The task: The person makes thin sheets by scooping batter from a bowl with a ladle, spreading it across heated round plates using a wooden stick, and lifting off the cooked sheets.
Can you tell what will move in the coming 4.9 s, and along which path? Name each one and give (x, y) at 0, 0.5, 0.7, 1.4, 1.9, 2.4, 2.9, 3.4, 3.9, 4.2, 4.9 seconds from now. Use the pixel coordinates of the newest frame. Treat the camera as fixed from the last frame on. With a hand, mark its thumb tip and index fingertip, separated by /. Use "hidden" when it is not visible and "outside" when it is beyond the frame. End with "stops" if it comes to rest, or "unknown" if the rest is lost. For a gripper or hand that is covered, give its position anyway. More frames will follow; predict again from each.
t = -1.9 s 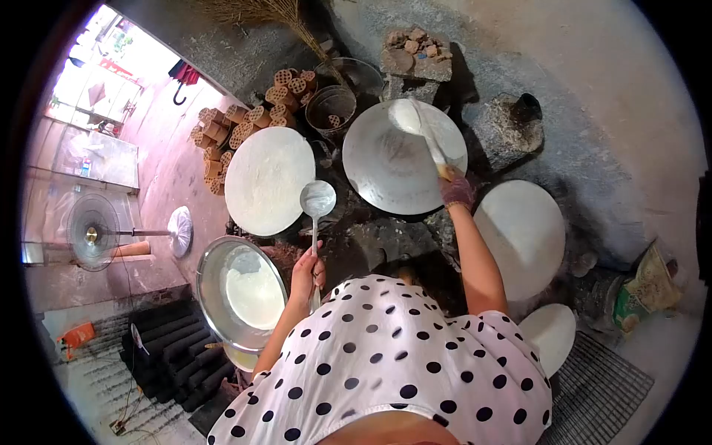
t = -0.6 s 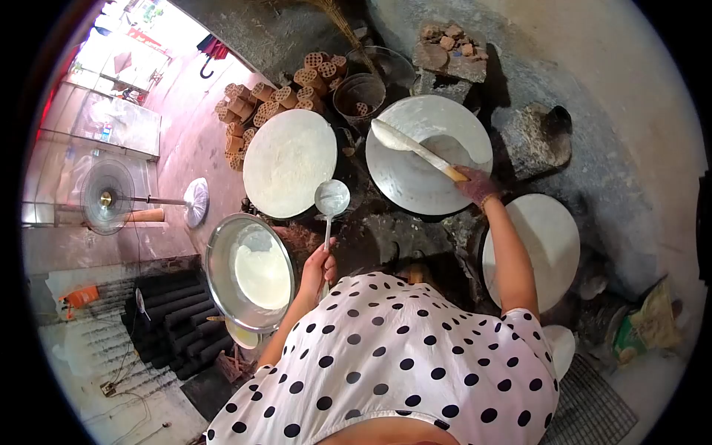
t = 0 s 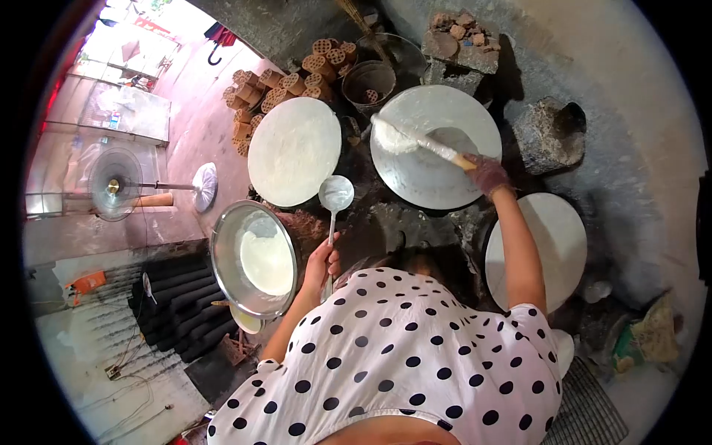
metal ladle: (336, 201) (332, 218) (320, 221) (283, 240) (293, 237) (319, 227) (335, 217) (333, 214) (330, 217) (337, 218) (328, 220)
flat wooden spreading stick: (434, 146) (434, 179) (479, 186) (363, 185) (404, 200) (411, 213) (459, 217) (472, 213) (475, 194) (463, 181) (438, 188)
left hand: (329, 244)/(337, 234) (327, 261)/(335, 250) (315, 263)/(324, 251) (273, 278)/(283, 269) (281, 274)/(292, 266) (303, 267)/(315, 258) (318, 259)/(330, 251) (316, 256)/(328, 248) (314, 261)/(326, 251) stops
right hand: (469, 175)/(467, 158) (482, 206)/(478, 191) (484, 229)/(492, 211) (360, 201)/(362, 203) (399, 222)/(400, 227) (416, 245)/(418, 252) (448, 251)/(454, 252) (458, 234)/(471, 226) (457, 214)/(467, 210) (454, 199)/(465, 194) (450, 224)/(454, 213)

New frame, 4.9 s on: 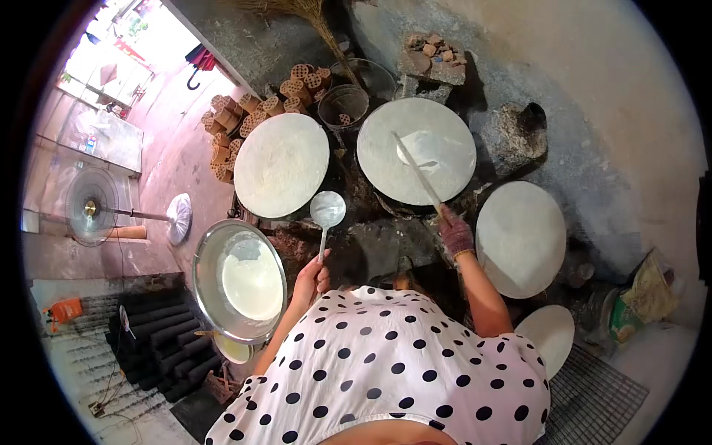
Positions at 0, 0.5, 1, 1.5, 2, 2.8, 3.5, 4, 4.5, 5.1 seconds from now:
metal ladle: (327, 217) (331, 214) (352, 202) (380, 167) (360, 162) (215, 253) (221, 280) (245, 259) (359, 280) (458, 391)
flat wooden spreading stick: (425, 184) (442, 220) (453, 210) (403, 202) (396, 211) (337, 163) (266, 203) (277, 215) (455, 328) (462, 408)
left hand: (319, 260)/(329, 251) (318, 257)/(328, 247) (334, 237)/(344, 232) (382, 194)/(387, 197) (346, 202)/(359, 197) (227, 300)/(232, 287) (233, 311)/(237, 302) (245, 299)/(253, 291) (315, 304)/(333, 303) (408, 405)/(416, 397)
right hand: (440, 215)/(441, 206) (453, 259)/(456, 249) (445, 226)/(454, 219) (406, 247)/(407, 236) (405, 237)/(408, 225) (340, 196)/(350, 186) (262, 227)/(271, 228) (279, 243)/(284, 244) (420, 349)/(422, 355) (443, 411)/(434, 409)

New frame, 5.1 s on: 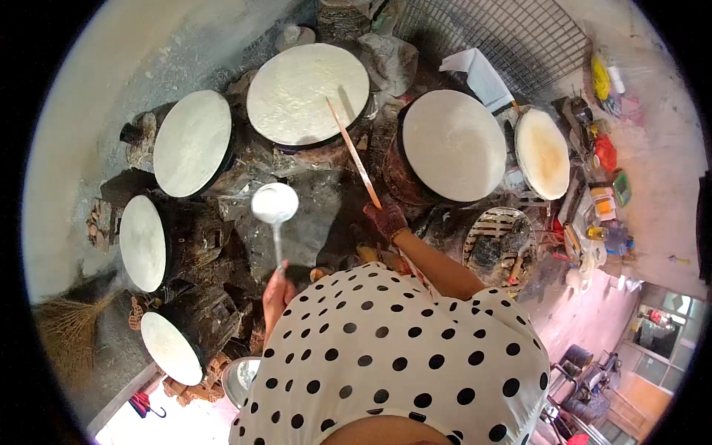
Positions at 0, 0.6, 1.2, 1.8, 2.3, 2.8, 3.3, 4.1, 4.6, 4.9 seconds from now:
metal ladle: (275, 211) (304, 208) (237, 261) (217, 281) (222, 264) (234, 276) (254, 291) (190, 378) (199, 396) (210, 402)
flat wooden spreading stick: (365, 178) (400, 156) (294, 167) (276, 181) (273, 174) (317, 178) (345, 240) (198, 315) (210, 396) (228, 398)
left hand: (280, 279)/(285, 263) (310, 259)/(318, 246) (265, 309)/(265, 295) (245, 315)/(244, 302) (245, 296)/(246, 284) (260, 305)/(259, 293) (276, 316)/(275, 307) (222, 394)/(218, 384) (218, 395)/(219, 386) (222, 398)/(223, 391)
right hand: (364, 206)/(369, 215) (405, 198)/(410, 188) (318, 198)/(321, 191) (313, 171)/(308, 163) (292, 162)/(286, 152) (336, 167)/(334, 161) (378, 238)/(383, 234) (221, 316)/(223, 307) (211, 383)/(217, 386) (217, 380)/(220, 378)

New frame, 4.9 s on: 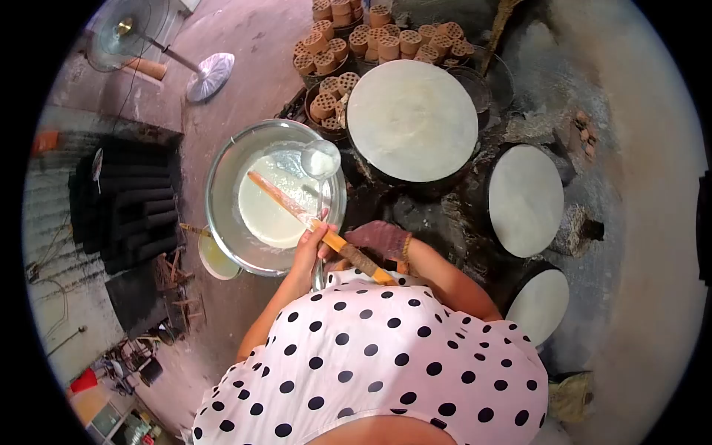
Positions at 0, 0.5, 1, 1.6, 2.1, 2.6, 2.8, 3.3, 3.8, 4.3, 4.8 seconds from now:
metal ladle: (320, 168) (302, 165) (309, 161) (298, 169) (299, 169) (299, 175) (306, 172) (442, 295) (449, 419) (433, 444) (426, 444)
flat wooden spreading stick: (317, 227) (314, 221) (320, 216) (315, 223) (316, 225) (316, 231) (319, 233) (381, 323) (415, 416) (403, 444) (396, 443)
thin round white sheet: (412, 120) (412, 120) (411, 120) (412, 121) (417, 118) (432, 109) (423, 133) (427, 363) outside outside outside
left hand: (324, 226)/(328, 214) (314, 214)/(315, 203) (319, 210)/(320, 199) (312, 216)/(313, 204) (314, 217)/(315, 206) (315, 224)/(313, 211) (319, 226)/(318, 210) (390, 327)/(401, 309) (420, 419)/(422, 413) outside/(414, 442) (403, 444)/(408, 440)
right hand: (354, 243)/(352, 241) (463, 176)/(466, 173) (480, 148)/(476, 145) (467, 136)/(470, 145) (469, 128)/(473, 138) (489, 136)/(489, 137) (456, 178)/(462, 173) (416, 404)/(426, 400) outside outside (315, 442)/(317, 443)

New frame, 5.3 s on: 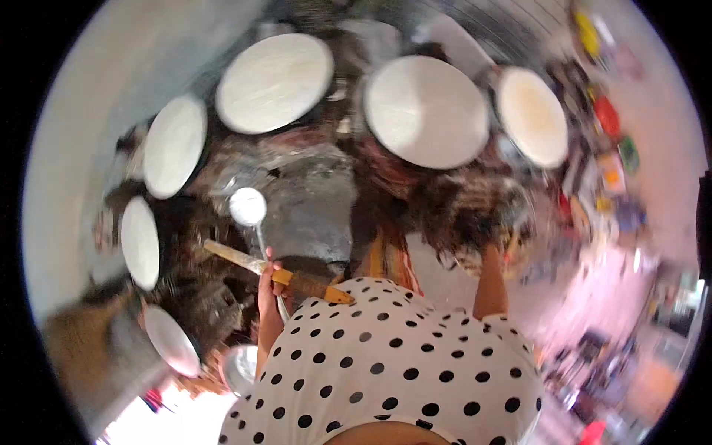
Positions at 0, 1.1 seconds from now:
metal ladle: (250, 214) (214, 403)
flat wooden spreading stick: (275, 274) (228, 397)
dark wiping cloth: (476, 227) (160, 309)
left hand: (272, 266)/(272, 253) (223, 399)/(226, 395)
right hand: (469, 223)/(483, 222) (165, 323)/(152, 314)

